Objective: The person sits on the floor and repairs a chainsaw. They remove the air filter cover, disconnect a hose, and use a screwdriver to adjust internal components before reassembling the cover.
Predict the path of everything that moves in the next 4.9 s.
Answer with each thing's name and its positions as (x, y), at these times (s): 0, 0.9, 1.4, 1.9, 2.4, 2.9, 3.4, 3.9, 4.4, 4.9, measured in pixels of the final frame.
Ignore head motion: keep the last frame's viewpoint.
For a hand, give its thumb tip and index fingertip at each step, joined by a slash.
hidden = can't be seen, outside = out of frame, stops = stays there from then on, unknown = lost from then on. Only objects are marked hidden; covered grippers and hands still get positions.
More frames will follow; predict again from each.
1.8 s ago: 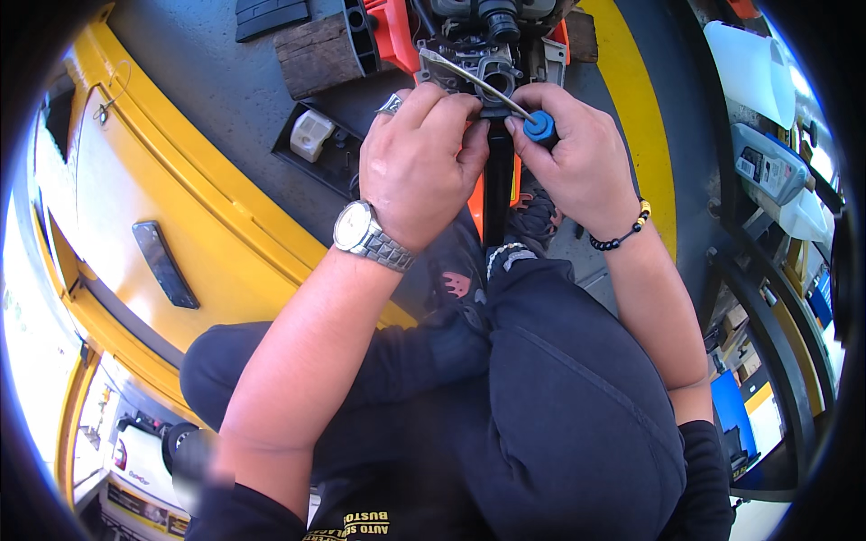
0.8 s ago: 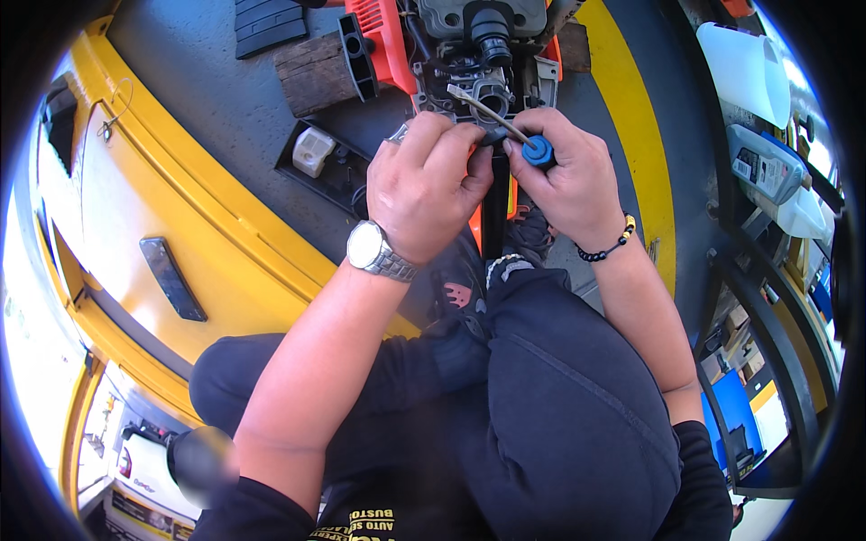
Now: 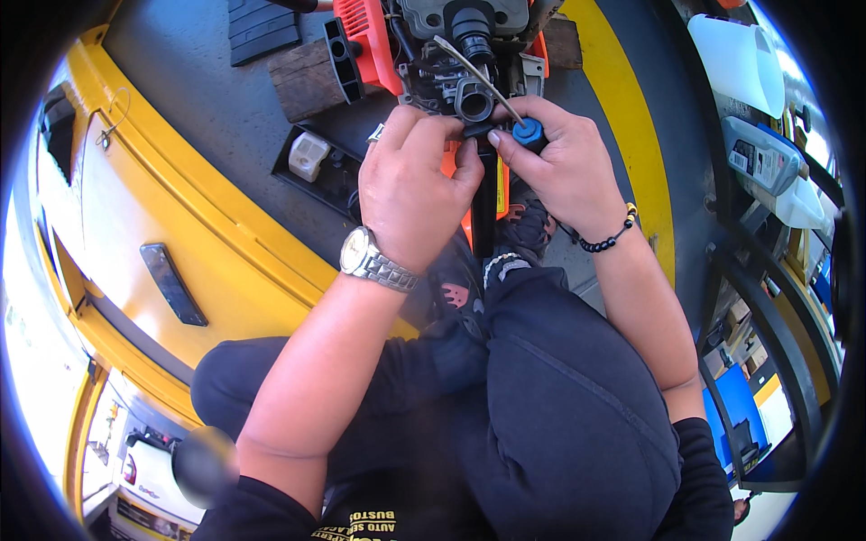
orange chainsaw: (463, 61) (463, 61) (463, 61) (463, 61) (463, 61) (463, 61) (453, 50) (475, 54) (463, 58) (463, 32)
flathead screwdriver with black and blue handle: (524, 127) (587, 220) (569, 222) (569, 224) stops
left hand: (466, 148)/(455, 132) (332, 182)/(336, 167) (345, 176)/(358, 168) (376, 201)/(370, 189) (349, 226)/(340, 214) (228, 46)/(206, 25) outside outside outside unknown
right hand: (496, 137)/(498, 118) (580, 224)/(590, 206) (560, 228)/(573, 212) (581, 221)/(589, 214) (577, 223)/(582, 217) (482, 244)/(491, 187) (466, 216)/(471, 195) (578, 192)/(581, 170) (596, 138)/(612, 99) (610, 101)/(634, 77)

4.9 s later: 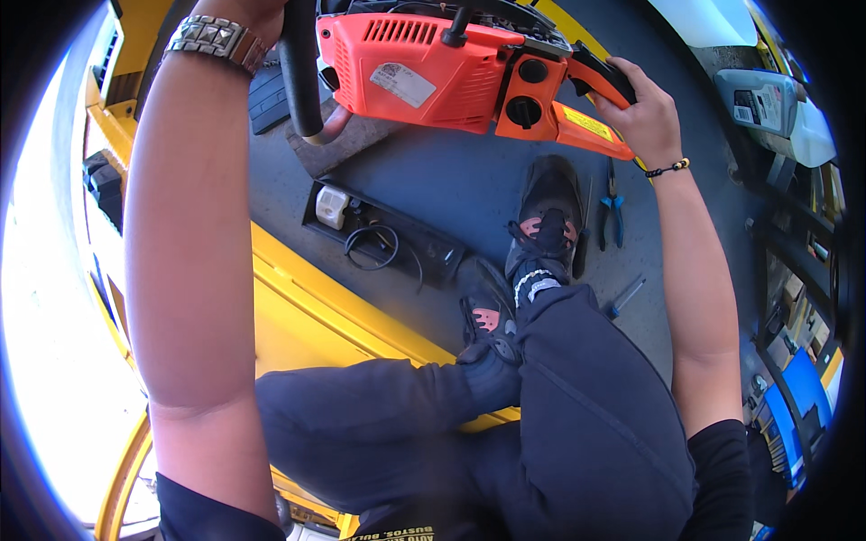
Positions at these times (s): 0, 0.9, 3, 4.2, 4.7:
orange chainsaw: (440, 68) (470, 33) (489, 29) (447, 45) (447, 40)
right hand: (594, 93)/(608, 61) (607, 54)/(628, 41) (621, 63)/(639, 40) (599, 65)/(621, 45) (595, 60)/(617, 40)

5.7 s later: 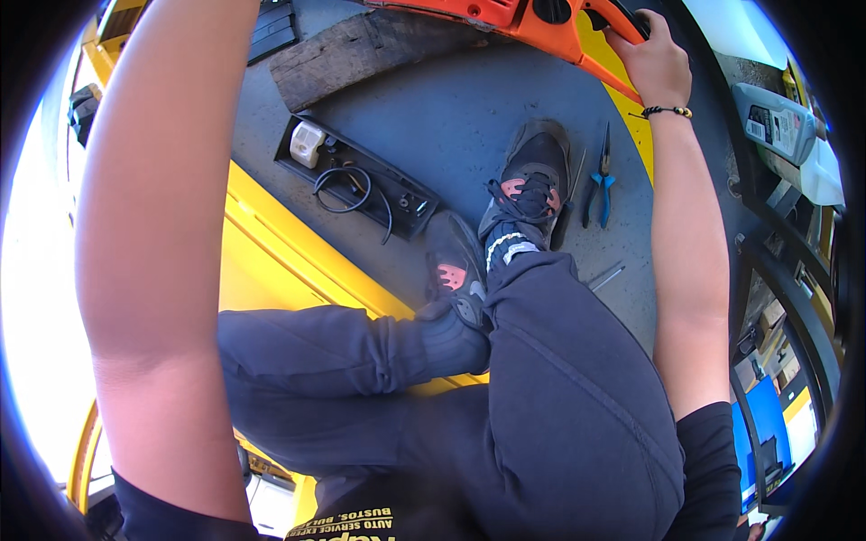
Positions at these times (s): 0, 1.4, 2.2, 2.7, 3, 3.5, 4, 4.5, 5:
orange chainsaw: (501, 14) (424, 11) (430, 33) (400, 42) (367, 50) (347, 52) (315, 55) (328, 57) (304, 61)
right hand: (609, 27)/(638, 12) (524, 169)/(532, 143) (449, 225)/(450, 201) (431, 228)/(438, 198) (403, 246)/(418, 198) (394, 248)/(412, 201) (374, 253)/(388, 203) (376, 231)/(383, 212) (670, 204)/(662, 204)

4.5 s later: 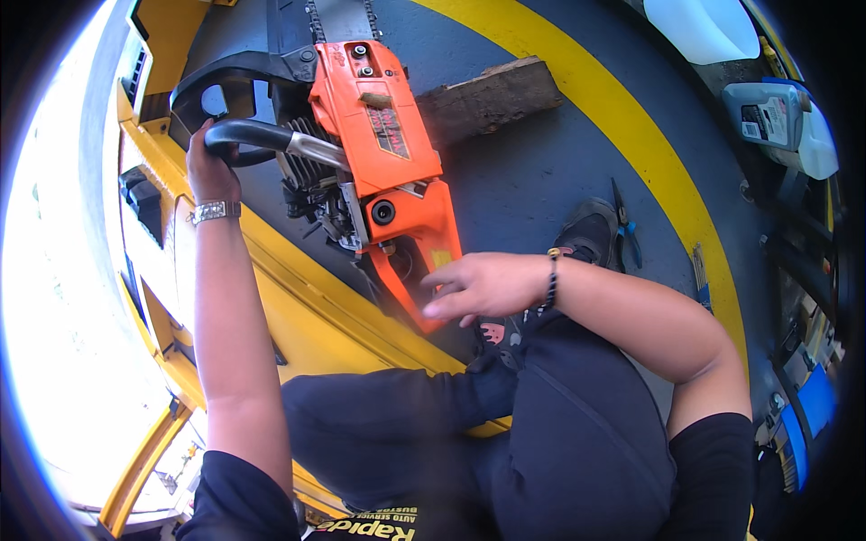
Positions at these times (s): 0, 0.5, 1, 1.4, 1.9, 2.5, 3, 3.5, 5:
orange chainsaw: (363, 149) (342, 151) (330, 150) (329, 149) (349, 162) (371, 161) (374, 159) (379, 158) (323, 186)
flathead screwdriver with black and blue handle: hidden (600, 281) (600, 281) (600, 281) (606, 244) (489, 215) (471, 210) (459, 209) (611, 175)
screwdriver with blue and black handle: hidden (622, 332) (622, 332) (637, 297) (635, 265) stops
left hand: (198, 132)/(212, 121) (189, 165)/(203, 154) (189, 165)/(200, 155) (191, 167)/(203, 158) (198, 179)/(211, 171) (201, 183)/(214, 172) (201, 181)/(215, 170) (202, 181)/(217, 170) (195, 187)/(217, 192)
right hand: (428, 307)/(432, 288) (687, 228)/(681, 229) (616, 339)/(629, 351) (628, 293)/(642, 293) (598, 263)/(610, 238) (573, 226)/(516, 187) (539, 225)/(489, 189) (540, 235)/(498, 186) (626, 204)/(624, 175)

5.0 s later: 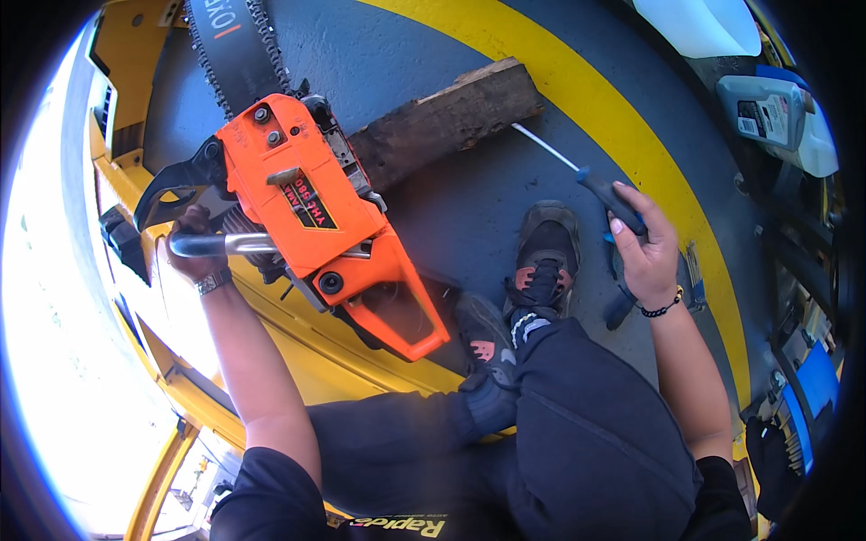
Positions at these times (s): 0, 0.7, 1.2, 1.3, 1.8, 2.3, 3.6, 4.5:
orange chainsaw: (300, 210) (301, 215) (285, 228) (288, 230) (283, 210) (291, 175) (362, 158) (400, 130)
flathead screwdriver with black and blue handle: (601, 191) (619, 156) (614, 147) (618, 148) (615, 154) (614, 151) (615, 150) (586, 162)
left hand: (173, 227)/(194, 230) (184, 224)/(197, 229) (213, 215)/(213, 223) (217, 215)/(218, 223) (192, 224)/(207, 227) (167, 215)/(176, 196) (179, 146)/(220, 157) (223, 107)/(245, 123)
right hand: (616, 224)/(615, 191) (629, 177)/(638, 153) (619, 169)/(628, 150) (622, 168)/(630, 150) (623, 173)/(631, 153) (620, 167)/(629, 147) (620, 166)/(628, 148) (510, 193)/(527, 185)

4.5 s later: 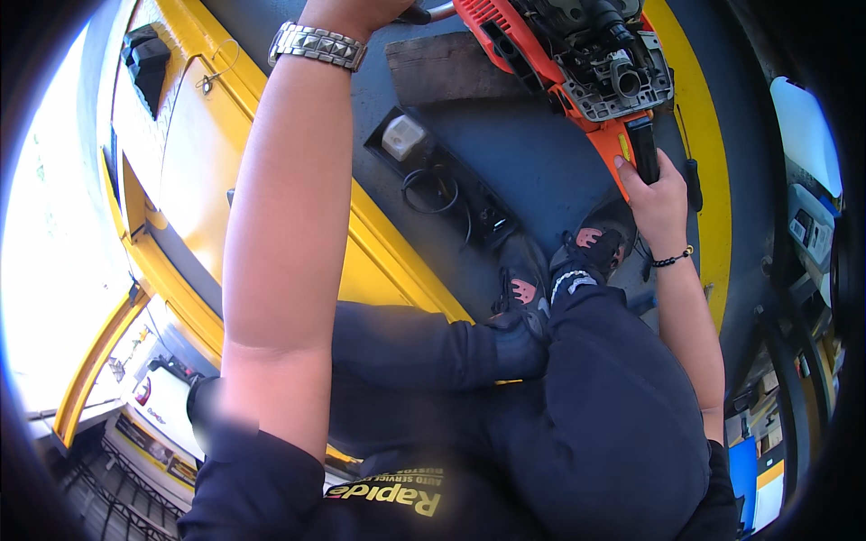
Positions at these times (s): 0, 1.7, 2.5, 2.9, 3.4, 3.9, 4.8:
orange chainsaw: (589, 54) (617, 9) (656, 17) (653, 9) (639, 18) (644, 23) (637, 20)
right hand: (618, 162)/(630, 163) (695, 136)/(696, 141) (715, 132)/(713, 139) (718, 123)/(716, 129) (712, 126)/(713, 131) (711, 129)/(713, 135) (705, 124)/(707, 129)

